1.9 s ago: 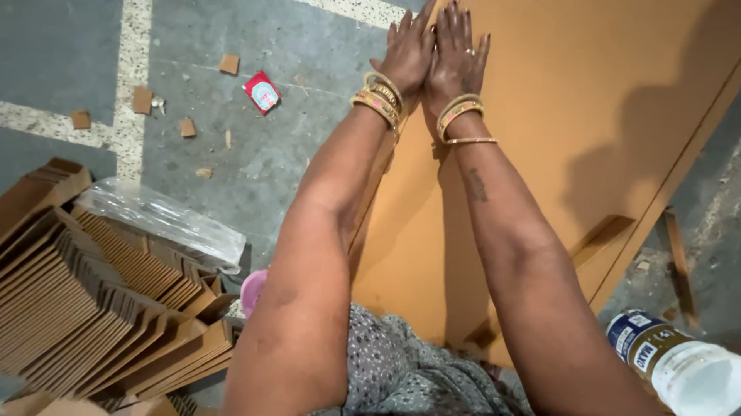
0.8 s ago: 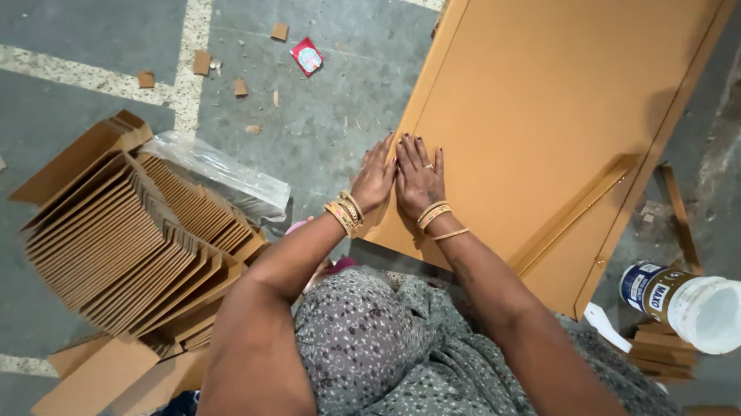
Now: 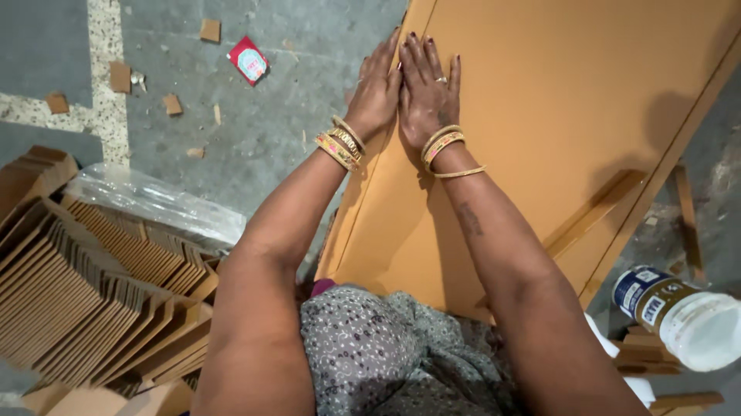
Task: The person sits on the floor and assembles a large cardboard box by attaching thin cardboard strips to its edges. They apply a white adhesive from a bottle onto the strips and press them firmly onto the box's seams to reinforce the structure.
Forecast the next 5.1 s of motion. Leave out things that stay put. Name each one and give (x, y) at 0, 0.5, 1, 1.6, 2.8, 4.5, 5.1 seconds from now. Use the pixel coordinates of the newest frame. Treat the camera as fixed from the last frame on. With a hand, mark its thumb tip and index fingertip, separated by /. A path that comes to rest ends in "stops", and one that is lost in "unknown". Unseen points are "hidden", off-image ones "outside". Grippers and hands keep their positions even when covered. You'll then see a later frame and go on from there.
left hand: (400, 68)/(395, 32) outside outside (388, 78)/(382, 44) (350, 217)/(343, 183) outside (369, 86)/(358, 51)
right hand: (405, 90)/(406, 45) (434, 1)/outside outside (393, 95)/(395, 54) (354, 235)/(347, 204) unknown

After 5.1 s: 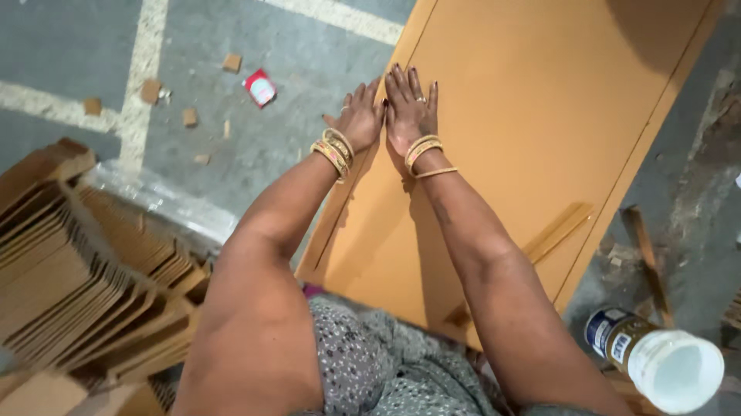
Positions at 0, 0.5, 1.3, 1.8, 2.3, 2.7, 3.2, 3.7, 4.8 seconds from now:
large cardboard panel: (538, 98) (538, 98) (522, 133) (459, 134) (433, 151) (449, 148) (461, 141) (489, 128) (488, 175)
left hand: (385, 103)/(377, 78) (358, 213)/(348, 181) (335, 282)/(325, 253) (312, 265)/(300, 237) (302, 275)/(301, 248) (317, 263)/(315, 232) (363, 200)/(352, 168) (408, 119)/(389, 99) (397, 144)/(383, 128)
right hand: (389, 107)/(390, 74) (367, 211)/(367, 179) (348, 296)/(341, 271) (572, 322)/(585, 314) (537, 331)/(539, 322) (543, 316)/(538, 305) (559, 276)/(556, 272) (618, 186)/(607, 192) (606, 207)/(597, 211)

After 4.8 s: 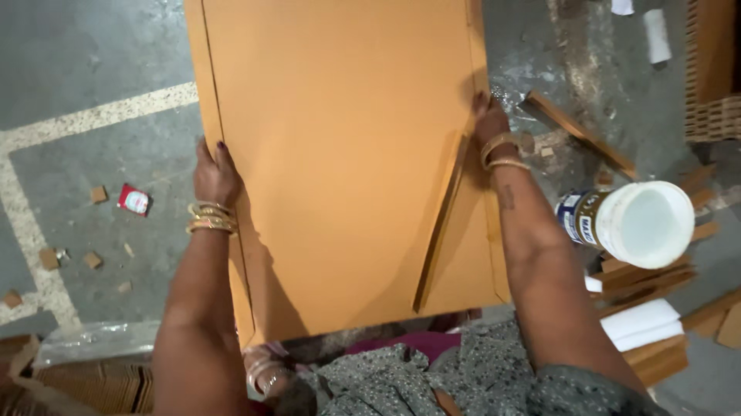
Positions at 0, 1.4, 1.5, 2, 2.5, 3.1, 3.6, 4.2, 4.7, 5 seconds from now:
large cardboard panel: (347, 121) (266, 267) stops
thin angled cardboard strip: (441, 222) (441, 222) (441, 222) (423, 204) (429, 204) (413, 207) (399, 182) (392, 210) (351, 194) (313, 185)
left hand: (220, 140)/(207, 131) (351, 214)/(323, 198) (361, 216)/(345, 203) (396, 225)/(403, 233) (415, 226)/(412, 241) (419, 229)/(418, 238) (405, 218)/(415, 210) (407, 252)/(416, 230) (383, 228)/(391, 208) (377, 246)/(380, 208)
right hand: (480, 93)/(483, 100) (421, 227)/(432, 221) (411, 225)/(428, 227) (402, 233)/(419, 233) (410, 238)/(413, 242) (413, 238)/(410, 240) (413, 249)/(417, 229) (403, 275)/(409, 255) (391, 269)/(394, 245) (398, 277)/(402, 248)

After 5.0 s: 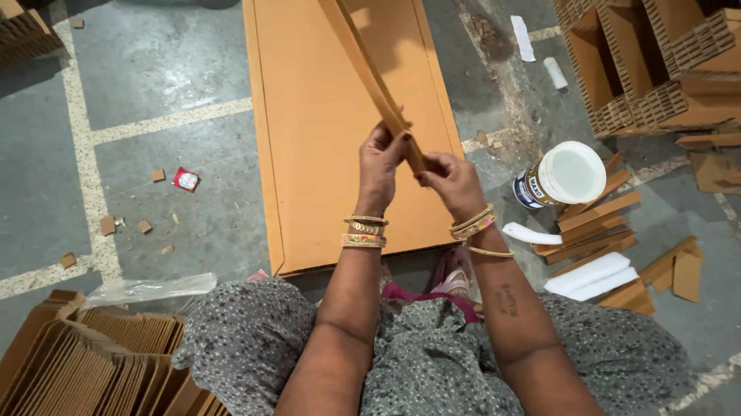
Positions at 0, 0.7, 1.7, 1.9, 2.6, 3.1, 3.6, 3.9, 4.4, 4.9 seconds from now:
thin angled cardboard strip: (370, 79) (401, 82) (413, 91) (416, 104) (406, 121) (409, 127) (413, 143) (413, 152) (412, 166) (412, 166)
left hand: (406, 134)/(403, 115) (422, 154)/(424, 141) (425, 151)/(428, 140) (422, 153)/(424, 143) (421, 153)/(424, 135) (420, 151)/(422, 141) (421, 151)/(423, 135) (423, 150)/(426, 141) (418, 147)/(422, 133) (409, 135)/(402, 117)
right hand: (420, 175)/(419, 158) (425, 165)/(430, 166) (426, 167)/(427, 161) (420, 169)/(422, 165) (424, 168)/(419, 154) (420, 165)/(421, 161) (421, 165)/(417, 153) (419, 164)/(423, 160) (418, 166)/(414, 155) (411, 152)/(413, 146)

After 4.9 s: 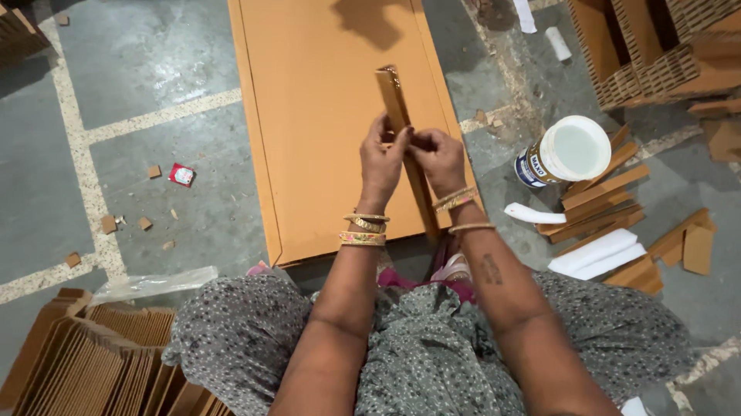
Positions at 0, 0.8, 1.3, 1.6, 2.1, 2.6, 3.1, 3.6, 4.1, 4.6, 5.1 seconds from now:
thin angled cardboard strip: (411, 159) (458, 121) (492, 141) (469, 148) (453, 171) (447, 145) (462, 140) (457, 151) (465, 157) (463, 149) (463, 147)
left hand: (407, 128)/(399, 110) (444, 92)/(452, 72) (460, 159)/(452, 143) (477, 230)/(483, 202) (459, 230)/(480, 222) (460, 227)/(479, 220) (472, 209)/(487, 199) (465, 105)/(443, 110) (466, 103)/(448, 106) (462, 114)/(445, 111) (463, 114)/(450, 115)
right hand: (409, 145)/(412, 140) (476, 149)/(462, 143) (495, 152)/(491, 142) (472, 157)/(468, 153) (447, 149)/(440, 148) (449, 143)/(440, 140) (449, 138)/(450, 134) (450, 154)/(450, 153) (461, 174)/(467, 183) (457, 160)/(458, 163) (456, 144)/(456, 141)

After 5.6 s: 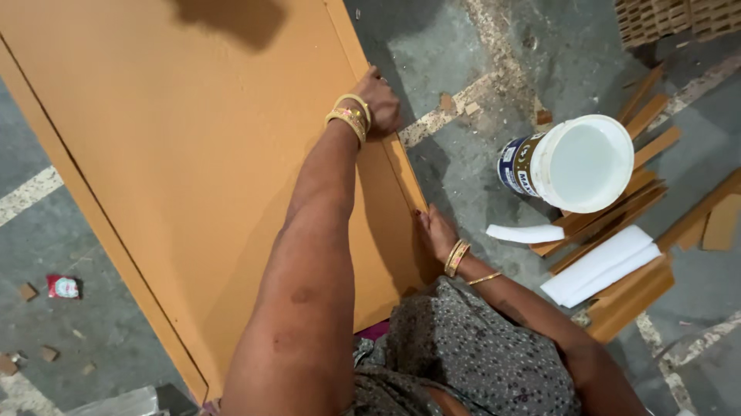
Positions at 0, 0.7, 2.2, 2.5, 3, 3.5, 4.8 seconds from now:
thin angled cardboard strip: (409, 179) (405, 179) (410, 175) (402, 169) (400, 157) (397, 159) (403, 171)
left hand: (392, 119)/(373, 123) (391, 106)/(364, 111) (389, 100)/(374, 104) (387, 92)/(368, 97) (386, 87)/(370, 92) (377, 83)/(362, 86) (376, 84)/(359, 91)
right hand: (422, 212)/(427, 214) (422, 213)/(428, 219) (380, 116)/(388, 116) (408, 187)/(418, 178) (399, 160)/(407, 160) (389, 142)/(394, 143) (415, 201)/(421, 198)

